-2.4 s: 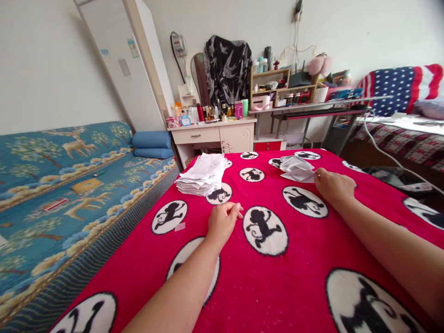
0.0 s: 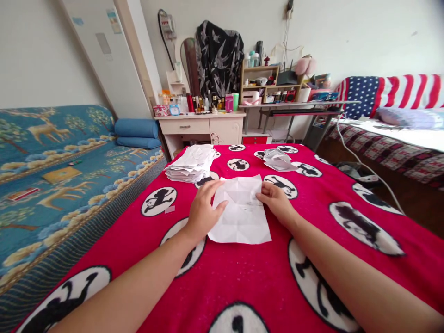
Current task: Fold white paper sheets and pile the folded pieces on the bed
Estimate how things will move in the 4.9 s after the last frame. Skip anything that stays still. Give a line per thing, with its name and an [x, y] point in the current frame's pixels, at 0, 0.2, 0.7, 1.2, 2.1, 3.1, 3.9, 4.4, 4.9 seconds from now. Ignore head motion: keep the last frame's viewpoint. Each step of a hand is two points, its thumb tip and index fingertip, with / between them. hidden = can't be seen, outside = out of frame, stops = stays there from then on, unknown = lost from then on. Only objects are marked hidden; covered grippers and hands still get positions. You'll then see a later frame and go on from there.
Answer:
creased white paper sheet: [240, 210] [241, 218] [237, 219] [239, 227] [238, 204] [243, 227] [242, 234] [241, 236] [239, 225]
left hand: [227, 201]/[226, 183] [229, 205]/[210, 178] [223, 202]/[224, 199] [219, 211]/[229, 213] [220, 197]/[217, 183] unknown
right hand: [254, 195]/[252, 189] [251, 198]/[248, 193] [253, 203]/[250, 205] [252, 208]/[244, 204] [254, 191]/[256, 194] [253, 210]/[253, 214] [247, 217]/[246, 216] [245, 222]/[241, 212] [244, 214]/[247, 216]

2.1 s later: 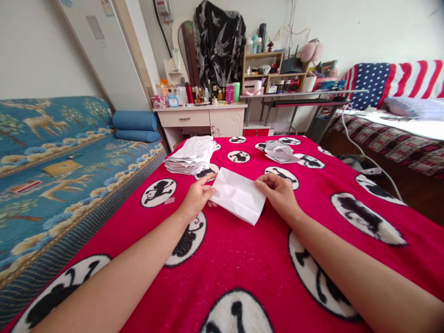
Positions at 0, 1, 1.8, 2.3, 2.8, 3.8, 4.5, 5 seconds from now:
creased white paper sheet: [238, 195] [243, 218] [242, 224] [240, 226] [239, 216] [241, 217] [242, 208] [243, 209]
right hand: [254, 182]/[257, 185] [253, 201]/[254, 205] [247, 208]/[245, 207] [245, 213]/[241, 203] [244, 205]/[247, 208] [245, 209]/[243, 200] [250, 197]/[246, 188] [260, 225]/[245, 205]

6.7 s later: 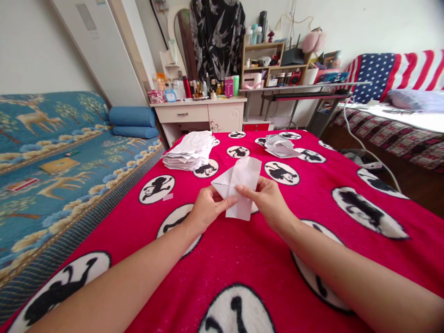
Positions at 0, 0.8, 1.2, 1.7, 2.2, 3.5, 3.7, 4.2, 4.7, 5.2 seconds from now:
creased white paper sheet: [239, 187] [236, 203] [242, 199] [242, 199] [244, 195] [228, 186] [231, 184] [238, 182] [226, 192] [224, 209]
left hand: [239, 197]/[234, 187] [220, 204]/[232, 205] [233, 208]/[234, 208] [227, 201]/[227, 199] [220, 189]/[218, 187] [212, 178]/[209, 173] [214, 182]/[216, 177] [222, 184]/[222, 183] [209, 175]/[208, 180] [215, 178]/[214, 182]
right hand: [237, 185]/[238, 183] [252, 205]/[241, 204] [259, 204]/[256, 209] [258, 202]/[261, 200] [254, 203]/[263, 201] [241, 192]/[239, 180] [249, 184]/[244, 175] [255, 178]/[255, 177] [248, 193]/[257, 202] [231, 204]/[240, 222]

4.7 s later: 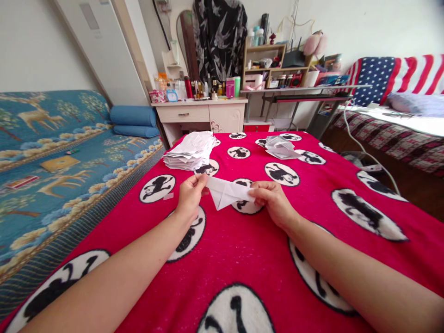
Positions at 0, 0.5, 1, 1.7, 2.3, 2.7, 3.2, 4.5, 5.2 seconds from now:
creased white paper sheet: [226, 192] [224, 208] [227, 211] [238, 201] [238, 196] [243, 193] [241, 195] [236, 198] [235, 198]
left hand: [210, 175]/[209, 180] [216, 178]/[215, 182] [220, 180]/[219, 184] [241, 198]/[236, 195] [225, 196]/[224, 182] [223, 197]/[240, 196] [236, 206]/[237, 205] [236, 196]/[235, 193] [228, 197]/[230, 200]
right hand: [248, 193]/[257, 202] [231, 204]/[240, 222] [231, 205]/[233, 215] [239, 198]/[245, 205] [249, 191]/[253, 197] [252, 189]/[257, 196] [247, 190]/[254, 199] [235, 199]/[234, 182] [249, 199]/[242, 201]

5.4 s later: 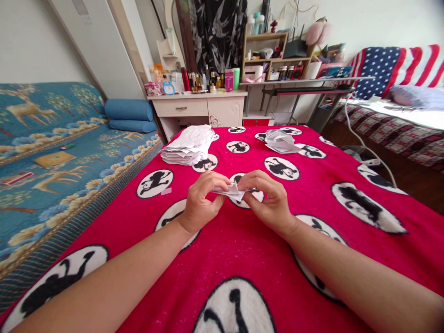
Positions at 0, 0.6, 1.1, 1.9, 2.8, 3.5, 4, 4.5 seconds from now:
creased white paper sheet: [234, 192] [239, 196] [249, 204] [237, 188] [237, 198] stops
left hand: [230, 192]/[229, 192] [232, 186]/[233, 183] [247, 208]/[247, 193] [230, 185]/[223, 186] [234, 194]/[233, 187] [234, 189]/[229, 184] [235, 193]/[235, 185] [232, 192]/[241, 185]
right hand: [245, 193]/[238, 193] [246, 190]/[243, 190] [252, 193]/[244, 193] [249, 174]/[243, 177] [237, 182]/[240, 189] [235, 188]/[237, 185] [241, 182]/[242, 187] [245, 179]/[246, 186]

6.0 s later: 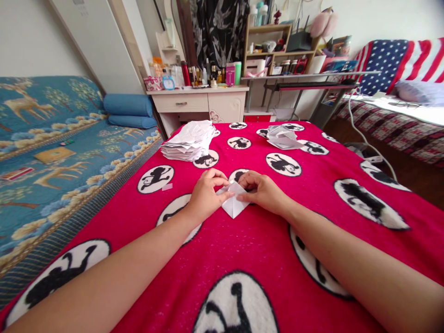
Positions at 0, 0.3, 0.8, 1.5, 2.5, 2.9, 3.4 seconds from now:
creased white paper sheet: [234, 200] [234, 202] [233, 201] [231, 196] [243, 186] [243, 195] [239, 204]
left hand: [233, 192]/[232, 187] [234, 195]/[234, 196] [228, 201]/[230, 196] [222, 189]/[226, 188] [234, 185]/[233, 180] [233, 187]/[235, 183] [242, 198]/[229, 190]
right hand: [237, 197]/[240, 191] [240, 198]/[241, 196] [241, 201]/[237, 196] [239, 191]/[239, 191] [240, 187]/[237, 179] [243, 182]/[245, 184] [236, 186]/[240, 189]

